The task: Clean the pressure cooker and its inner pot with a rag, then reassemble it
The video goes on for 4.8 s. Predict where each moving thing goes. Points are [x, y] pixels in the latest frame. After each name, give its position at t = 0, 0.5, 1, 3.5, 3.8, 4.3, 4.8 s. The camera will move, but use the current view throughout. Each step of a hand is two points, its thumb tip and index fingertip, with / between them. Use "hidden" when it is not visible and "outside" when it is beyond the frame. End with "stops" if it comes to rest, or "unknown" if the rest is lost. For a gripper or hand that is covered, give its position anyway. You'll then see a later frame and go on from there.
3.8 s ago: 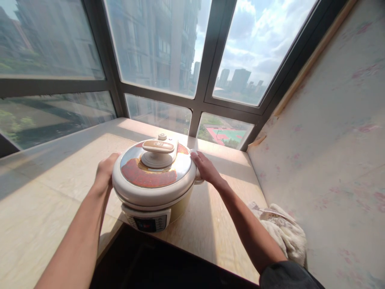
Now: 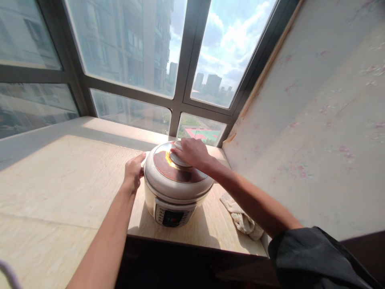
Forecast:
cream and gold pressure cooker body: [176, 201] [175, 201] [176, 196] [170, 202] [163, 195] [151, 182] [149, 180]
round cooker lid with handle: [179, 167] [179, 169] [209, 131] [215, 162] stops
black inner pot: hidden hidden [178, 170] [173, 178] [164, 171] [149, 161] [149, 156]
left hand: [148, 154]/[148, 157] [147, 155]/[147, 158] [145, 158]/[141, 163] [136, 162]/[136, 166] unknown
right hand: [171, 149]/[179, 149] [172, 149]/[180, 148] [210, 114]/[215, 127] [219, 149]/[207, 150] [214, 149]/[207, 154] [187, 146]/[182, 149] [181, 148]/[176, 147]

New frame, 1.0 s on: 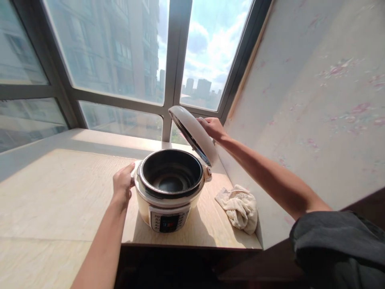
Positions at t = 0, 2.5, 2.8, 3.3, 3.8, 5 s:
cream and gold pressure cooker body: [170, 199] [166, 205] [159, 199] [145, 187] [143, 186] [150, 181]
round cooker lid with handle: [194, 135] [207, 163] stops
black inner pot: [171, 174] [166, 182] [157, 177] [143, 168] [142, 163] [142, 153]
left hand: [137, 165]/[134, 170] [129, 170]/[129, 173] unknown
right hand: [196, 118]/[202, 130] [209, 150]/[199, 152] [204, 151]/[198, 156] [179, 150]/[174, 153] [173, 152]/[168, 152] [171, 147]/[166, 139]

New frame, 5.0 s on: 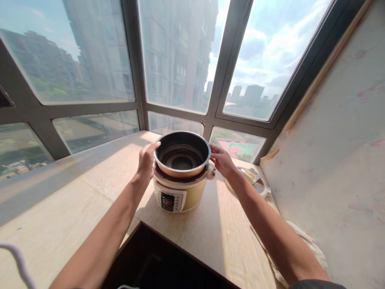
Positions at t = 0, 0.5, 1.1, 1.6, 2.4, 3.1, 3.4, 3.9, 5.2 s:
black inner pot: [182, 156] [233, 136] [256, 220] [246, 224] [241, 221] [241, 221] [241, 221] [240, 220] [245, 225]
left hand: [162, 142]/[161, 144] [215, 147]/[204, 118] [242, 218]/[226, 188] [231, 222]/[216, 199] [223, 224]/[213, 199] [223, 224]/[216, 202] [224, 224]/[214, 203] [223, 225]/[213, 204] [220, 220]/[219, 206]
right hand: [209, 154]/[204, 146] [290, 152]/[288, 132] [301, 238]/[298, 221] [284, 239]/[283, 223] [296, 253]/[299, 240] [279, 250]/[283, 236] [288, 255]/[284, 236] [290, 257]/[286, 238] [287, 257]/[284, 239]

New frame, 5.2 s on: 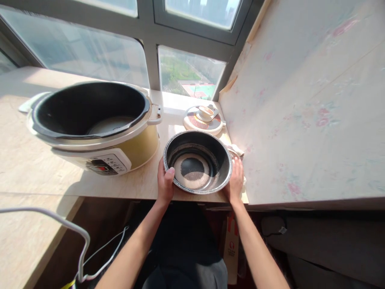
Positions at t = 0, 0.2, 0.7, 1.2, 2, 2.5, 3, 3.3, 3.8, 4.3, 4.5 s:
off-white rag: [238, 161] [238, 161] [238, 161] [238, 161] [238, 161] [237, 164] [241, 175] [243, 156] [180, 164] [201, 169] [201, 161]
right hand: [230, 170]/[230, 159] [230, 170]/[230, 159] [228, 169]/[228, 159] [226, 169]/[228, 159] [229, 171]/[229, 160] [227, 173]/[233, 161] [244, 171]/[246, 166] [259, 159]/[263, 156] [179, 162]/[179, 155] [210, 180]/[195, 174] [206, 163]/[200, 162]

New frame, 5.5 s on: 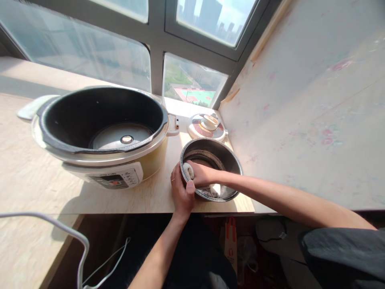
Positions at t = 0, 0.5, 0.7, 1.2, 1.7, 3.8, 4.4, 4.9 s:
off-white rag: [203, 181] [207, 181] [207, 183] [236, 183] [212, 152] [193, 158] [211, 181] [209, 189]
right hand: [187, 186]/[186, 177] [200, 179]/[193, 170] [201, 184]/[190, 170] [237, 181]/[223, 182] [215, 144]/[208, 138] [196, 150]/[185, 143] [214, 172]/[203, 168] [205, 186]/[189, 185]

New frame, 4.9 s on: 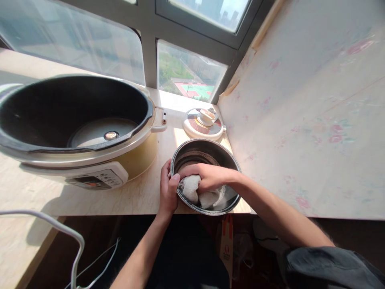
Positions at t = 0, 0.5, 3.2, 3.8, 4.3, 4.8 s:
black inner pot: [206, 177] [207, 177] [217, 188] [206, 170] [209, 169] [214, 174]
off-white rag: [200, 191] [214, 169] [135, 200] [155, 198] [167, 196] [175, 202]
left hand: [176, 173]/[175, 161] [180, 173]/[179, 159] [139, 206]/[130, 197] unknown
right hand: [196, 188]/[178, 186] [215, 157]/[205, 161] [166, 265]/[161, 214] [230, 177]/[235, 164] [231, 179]/[228, 166] [229, 167]/[223, 157]

